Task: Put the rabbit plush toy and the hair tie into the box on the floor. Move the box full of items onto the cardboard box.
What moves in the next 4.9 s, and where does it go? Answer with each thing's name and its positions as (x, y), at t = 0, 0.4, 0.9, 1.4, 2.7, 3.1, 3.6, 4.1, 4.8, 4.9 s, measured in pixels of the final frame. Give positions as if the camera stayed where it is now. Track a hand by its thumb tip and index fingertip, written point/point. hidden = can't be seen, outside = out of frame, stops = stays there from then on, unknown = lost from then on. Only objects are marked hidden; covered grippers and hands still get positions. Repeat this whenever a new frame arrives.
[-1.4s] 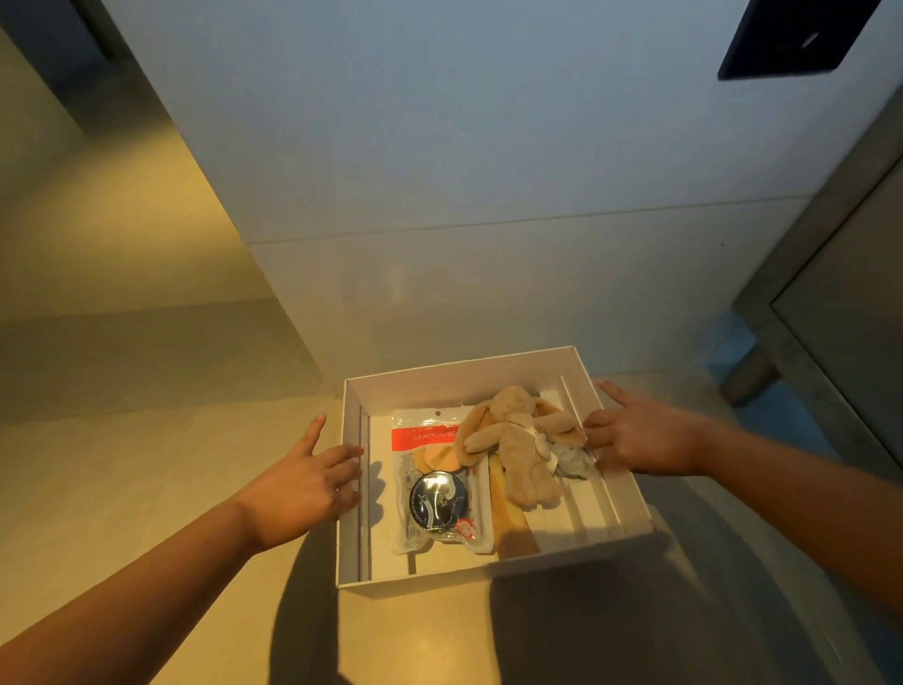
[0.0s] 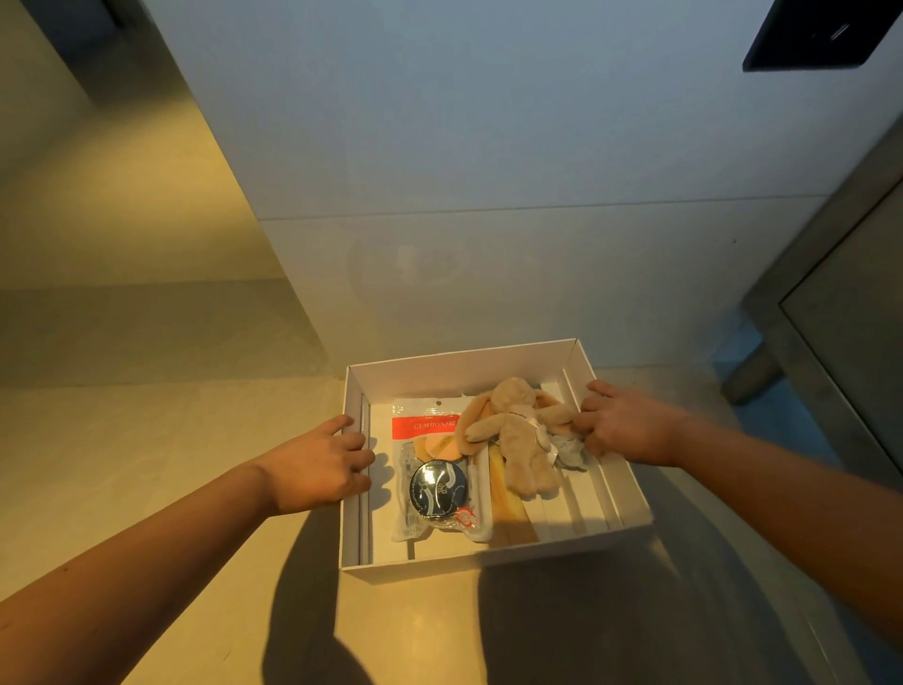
left hand: (295, 509)/(330, 490) (284, 501)/(323, 484) (328, 478)/(351, 469) (323, 472)/(354, 465) unknown

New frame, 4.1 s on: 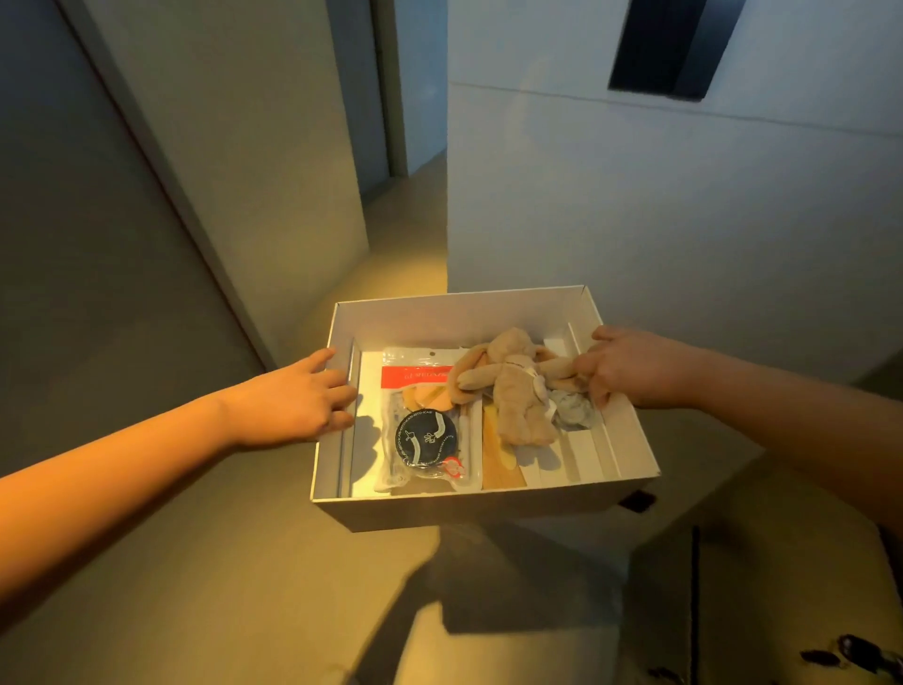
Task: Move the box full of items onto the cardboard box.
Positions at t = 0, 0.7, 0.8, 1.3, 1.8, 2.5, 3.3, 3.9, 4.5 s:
white open box of items: (476, 404) (260, 344) (222, 336) (126, 321) (48, 370) outside hidden hidden hidden
left hand: (294, 424)/(325, 419) (92, 395)/(142, 378) (53, 392)/(105, 374) outside outside outside unknown
right hand: (604, 392)/(585, 403) (360, 303)/(361, 320) (325, 294)/(327, 309) (212, 262)/(207, 274) (129, 294)/(132, 311) outside unknown

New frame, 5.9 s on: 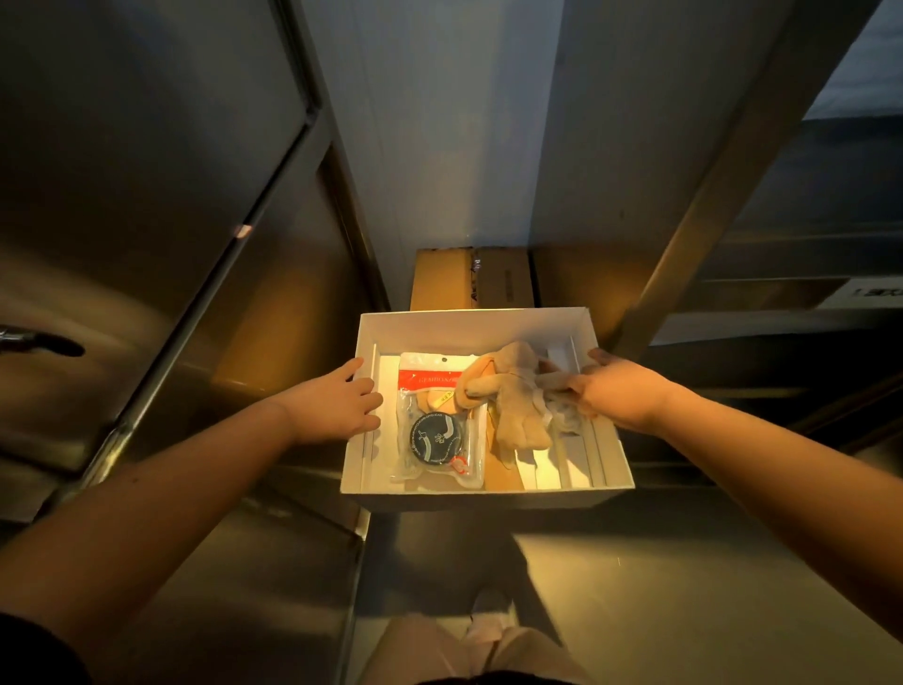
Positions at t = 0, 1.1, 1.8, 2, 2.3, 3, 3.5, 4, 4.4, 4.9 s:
white open box of items: (484, 407) (458, 352) (466, 344) (465, 342) (463, 342) (463, 337) (461, 337) (461, 332) (462, 314) (466, 284)
left hand: (336, 416)/(372, 408) (364, 354)/(390, 353) (381, 350)/(398, 346) (379, 351)/(397, 344) (376, 366)/(397, 359) (422, 376)/(396, 340) (432, 372)/(399, 337) (432, 368)/(402, 330) (437, 349)/(407, 313) (442, 316)/(414, 282)
right hand: (572, 396)/(544, 379) (538, 361)/(526, 352) (538, 355)/(522, 344) (538, 357)/(522, 347) (542, 372)/(527, 361) (483, 385)/(508, 344) (480, 384)/(522, 340) (480, 379)/(523, 336) (481, 355)/(522, 316) (483, 320)/(523, 285)

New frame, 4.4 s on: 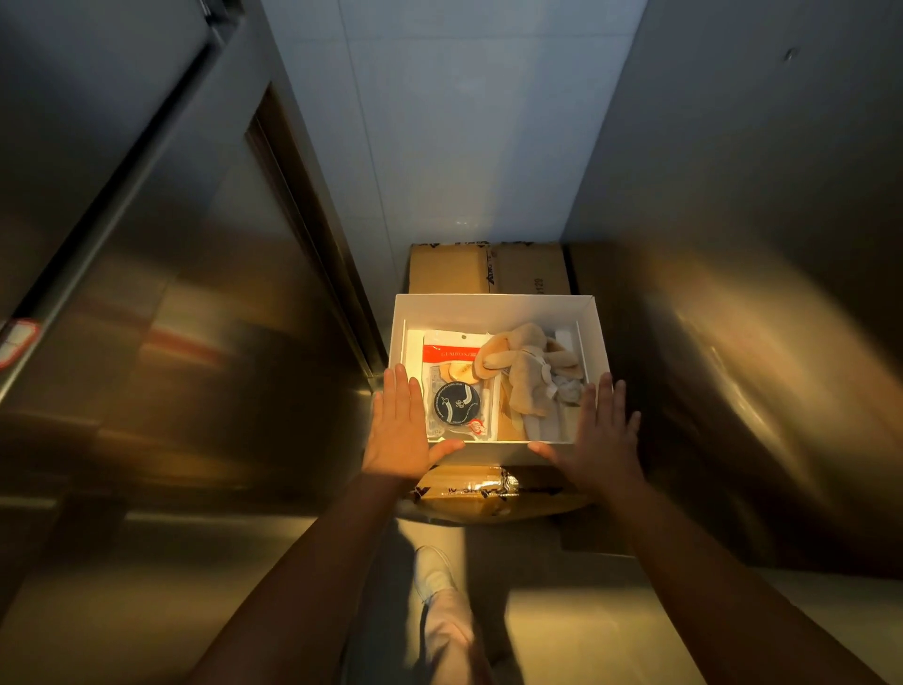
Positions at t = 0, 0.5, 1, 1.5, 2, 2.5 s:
white open box of items: (497, 376) (498, 321) (497, 275) (498, 248) (505, 233) (504, 234)
left hand: (460, 434)/(411, 371) (463, 373)/(419, 316) (467, 321)/(428, 269) (470, 291)/(436, 248) (476, 276)/(443, 230) (474, 273)/(440, 229)
right hand: (528, 442)/(587, 378) (526, 381)/(582, 323) (525, 326)/(577, 276) (527, 294)/(578, 245) (531, 267)/(579, 228) (529, 278)/(577, 231)

